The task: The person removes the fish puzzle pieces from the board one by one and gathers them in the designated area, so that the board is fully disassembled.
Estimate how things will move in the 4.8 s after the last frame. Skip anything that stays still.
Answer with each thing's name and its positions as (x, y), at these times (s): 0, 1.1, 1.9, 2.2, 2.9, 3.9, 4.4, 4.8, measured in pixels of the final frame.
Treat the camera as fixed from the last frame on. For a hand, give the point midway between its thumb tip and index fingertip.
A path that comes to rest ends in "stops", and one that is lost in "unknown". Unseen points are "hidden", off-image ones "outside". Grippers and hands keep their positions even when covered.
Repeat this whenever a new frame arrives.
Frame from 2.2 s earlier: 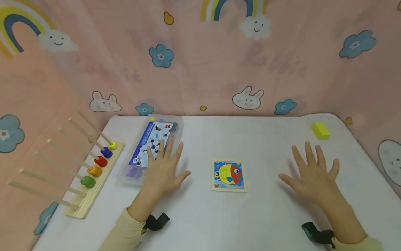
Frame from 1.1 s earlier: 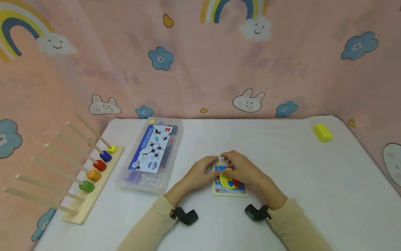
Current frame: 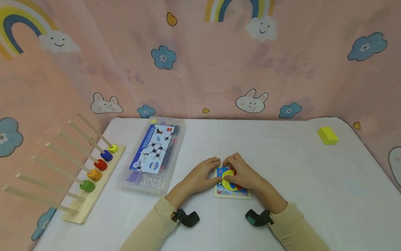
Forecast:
blue corner puzzle piece with yellow patch: (222, 172) (222, 170) (225, 169) (234, 163) (264, 164) stops
right hand: (229, 172) (229, 171) (232, 167) (242, 162) (272, 161) (272, 159) (264, 160) (254, 164)

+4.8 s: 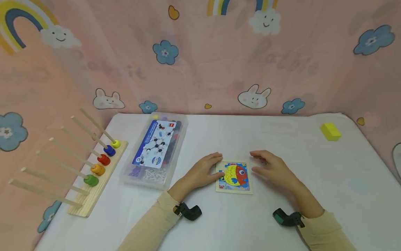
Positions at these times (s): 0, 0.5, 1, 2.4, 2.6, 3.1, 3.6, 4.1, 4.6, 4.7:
yellow, red and blue edge puzzle piece: (233, 167) (233, 167) (232, 167) (232, 166) (232, 166) (232, 165) (238, 164) (260, 160) (279, 159) (279, 159)
right hand: (256, 160) (241, 164) (238, 166) (238, 165) (237, 165) (239, 164) (245, 163) (267, 160) (285, 158) (286, 158)

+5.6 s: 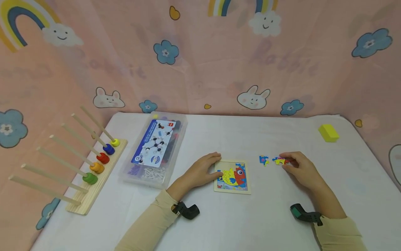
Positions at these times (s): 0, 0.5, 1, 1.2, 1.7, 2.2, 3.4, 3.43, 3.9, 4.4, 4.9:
right hand: (287, 159) (287, 158) (286, 154) (283, 154) (268, 158) (249, 165) (244, 169) (244, 169) (243, 168) (244, 166) (246, 164)

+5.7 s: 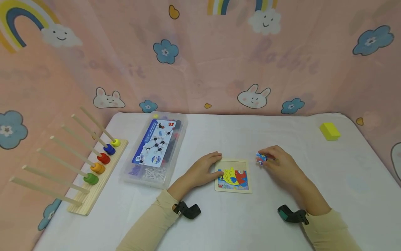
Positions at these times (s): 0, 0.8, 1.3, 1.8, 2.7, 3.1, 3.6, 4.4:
blue and red corner puzzle piece with fish eye: (261, 159) (293, 159) stops
right hand: (266, 158) (298, 156) (300, 158) (300, 158) (272, 157) (248, 166) (229, 171) (227, 174)

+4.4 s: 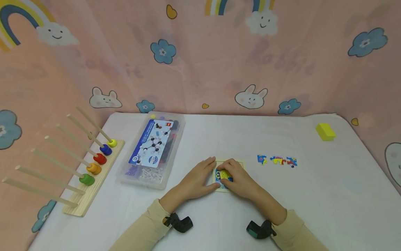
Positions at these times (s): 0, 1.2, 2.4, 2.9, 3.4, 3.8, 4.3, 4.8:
yellow and blue fish tail puzzle piece: (221, 175) (222, 174) (266, 174) stops
right hand: (224, 174) (225, 172) (267, 172) (267, 172) (267, 172) (268, 171) (264, 170) (248, 174)

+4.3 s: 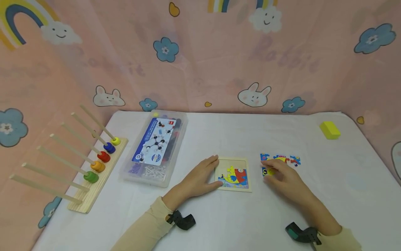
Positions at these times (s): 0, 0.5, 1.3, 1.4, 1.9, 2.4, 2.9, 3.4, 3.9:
yellow fish body puzzle piece: (232, 174) (232, 174) (232, 173) (233, 173) (232, 173) (232, 171) (233, 170) (240, 169) (270, 170)
right hand: (267, 169) (251, 173) (237, 171) (237, 171) (237, 172) (238, 171) (239, 169) (246, 167) (275, 168)

